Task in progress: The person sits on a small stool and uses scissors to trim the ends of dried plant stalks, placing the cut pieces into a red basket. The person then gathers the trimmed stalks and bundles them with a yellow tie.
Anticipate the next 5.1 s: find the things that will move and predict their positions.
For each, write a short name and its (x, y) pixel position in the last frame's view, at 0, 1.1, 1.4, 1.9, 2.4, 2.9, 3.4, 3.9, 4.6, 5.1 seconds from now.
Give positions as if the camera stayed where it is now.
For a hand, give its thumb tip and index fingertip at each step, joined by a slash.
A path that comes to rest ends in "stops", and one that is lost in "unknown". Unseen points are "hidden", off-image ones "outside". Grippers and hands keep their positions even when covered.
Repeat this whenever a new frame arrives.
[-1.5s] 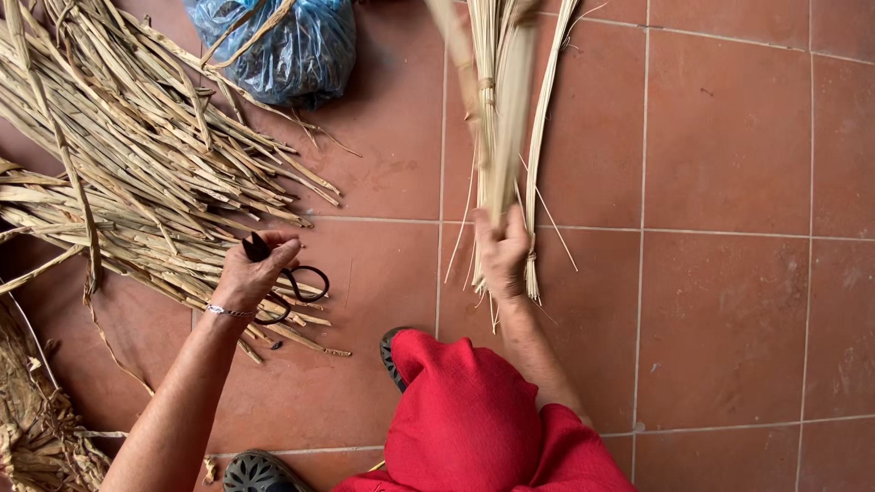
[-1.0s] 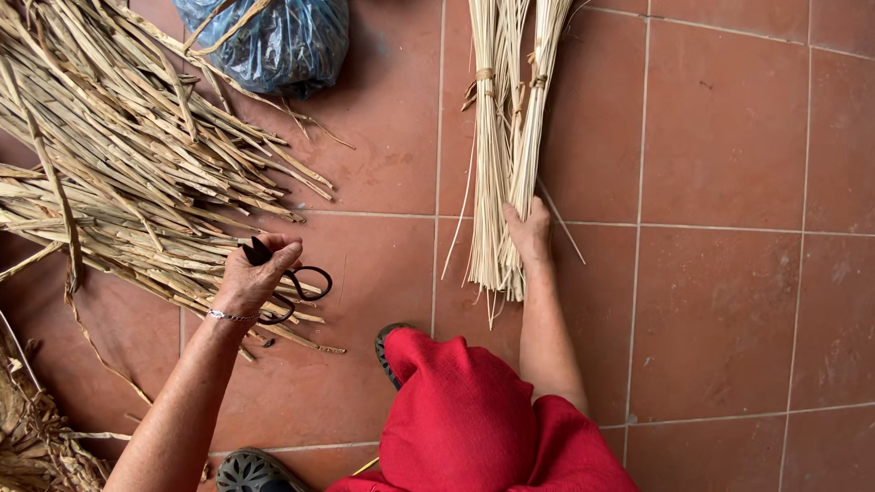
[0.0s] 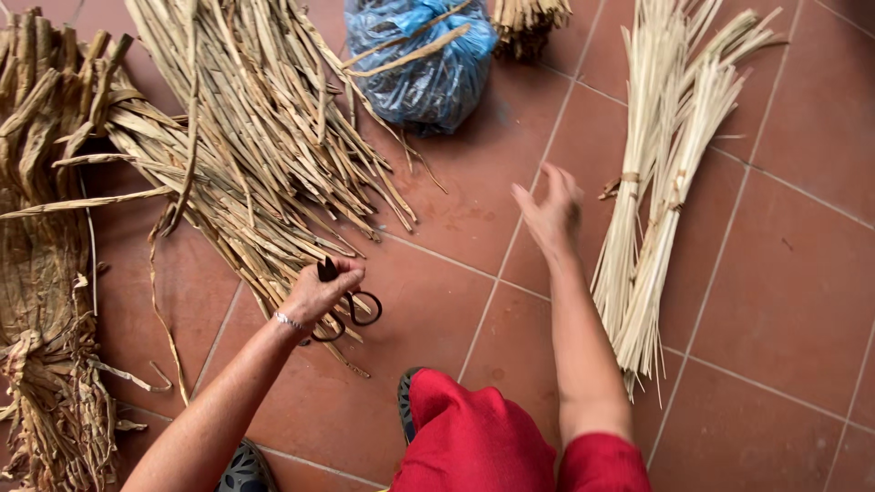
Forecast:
black scissors: (342, 301) (318, 338) (321, 340) (310, 351) (329, 337) (307, 351) (294, 365) (268, 314) (508, 255) (570, 295)
blue plastic bag: (418, 60) outside outside outside outside stops
short double-tied stalk bundle: (528, 22) (528, 22) (528, 22) outside (512, 111) stops
long tan stalk bundle: (219, 202) (219, 202) (219, 202) (219, 202) (219, 202) (219, 202) (219, 202) (219, 202) (230, 202) (252, 194)
thick long tan stalk bundle: (239, 96) (239, 96) (239, 96) (239, 96) (239, 96) (239, 96) (243, 80) (352, 169) stops
smaller tan stalk bundle: (294, 68) (294, 68) (294, 68) (294, 68) (294, 68) (294, 68) (299, 21) (408, 126) stops
left hand: (359, 274)/(359, 274) (335, 308)/(340, 310) (334, 312)/(339, 313) (323, 320)/(329, 323) (344, 310)/(348, 311) (307, 315)/(313, 318) (286, 327)/(293, 330) (265, 262)/(248, 270) (305, 235)/(251, 221) (308, 244)/(249, 222)
right hand: (517, 193)/(547, 166) outside outside (526, 38)/(544, 12) (490, 223)/(516, 187) (293, 154)/(311, 77) (304, 141)/(325, 64) (406, 250)/(424, 190) (520, 248)/(513, 247) (584, 289)/(591, 287)

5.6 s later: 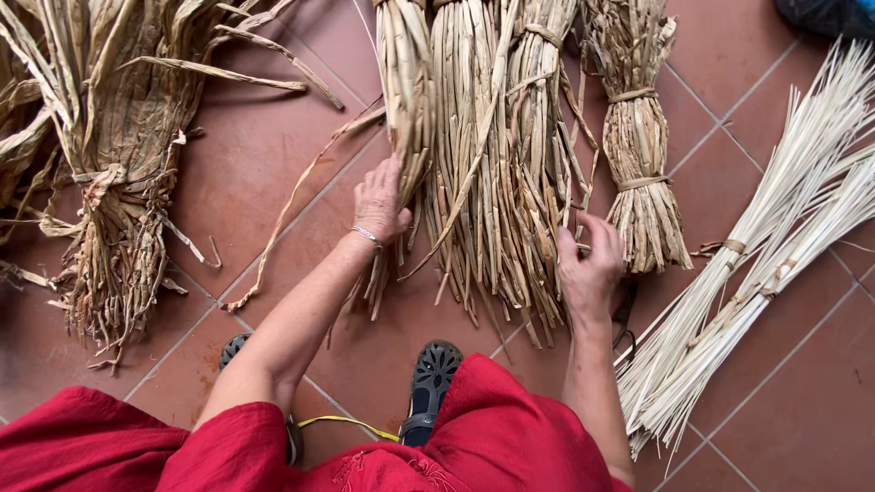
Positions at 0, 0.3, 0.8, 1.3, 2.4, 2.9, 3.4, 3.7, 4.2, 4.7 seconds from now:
long tan stalk bundle: (406, 109) (401, 129) stops
pale thin strip bundle: (733, 247) (733, 247) (733, 247) (733, 247) (733, 247) (739, 264) (695, 276) (587, 240) (552, 244) (534, 248)
single pale strip: (366, 30) (366, 30) (366, 30) (306, 12) (435, 84) (409, 97) (441, 53) (448, 77) (459, 116) (470, 103)
left hand: (406, 215)/(393, 156) (374, 179)/(323, 139) (368, 105)/(369, 103) (340, 119)/(341, 118) (464, 244)/(472, 238) (454, 234)/(454, 221) (512, 232)/(513, 218) (551, 198)/(558, 192) (529, 183)/(537, 173) (520, 169)/(525, 164)
right hand: (566, 235)/(578, 221) (504, 200)/(558, 157) (524, 204)/(569, 171) (496, 216)/(541, 180) (689, 291)/(694, 289) (708, 299)/(718, 305) (691, 336)/(667, 312) (572, 315)/(588, 286) (546, 321)/(561, 286) (536, 326)/(557, 292)

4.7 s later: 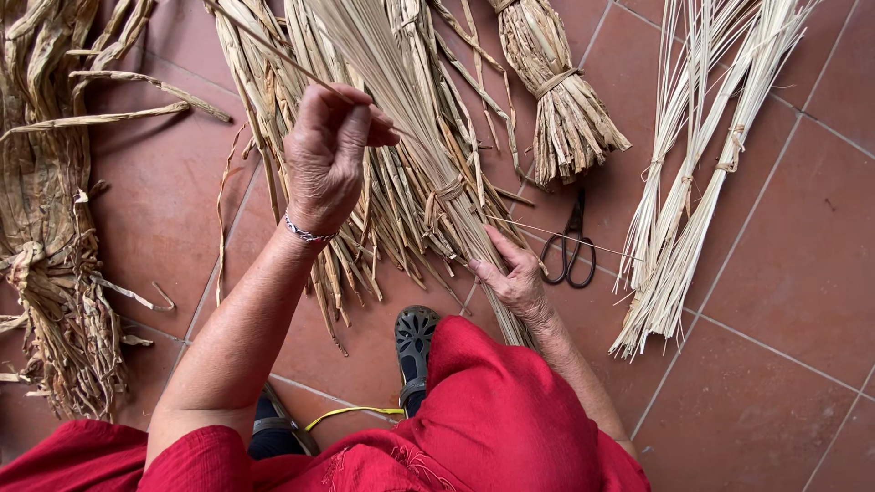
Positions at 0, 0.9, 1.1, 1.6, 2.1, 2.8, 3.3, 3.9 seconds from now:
pale thin strip bundle: (450, 189) (429, 196) (428, 197) (423, 196) (416, 197) (411, 198) (408, 168) (482, 153)
single pale strip: (280, 55) (205, 193) (211, 226) (187, 171) (301, 94) (282, 92) hidden hidden
left hand: (361, 106)/(364, 99) (393, 171)/(391, 165) (398, 182)/(394, 169) (394, 183)/(392, 177) (361, 148)/(366, 151) (352, 144)/(353, 153) (410, 202)/(396, 214) (467, 248)/(463, 250)
right hand: (476, 262)/(485, 223) (461, 268)/(466, 228) (459, 269)/(465, 229) (455, 272)/(462, 230) (450, 271)/(456, 230) (443, 269)/(451, 227) (430, 252)/(447, 206) (503, 144)/(488, 112)

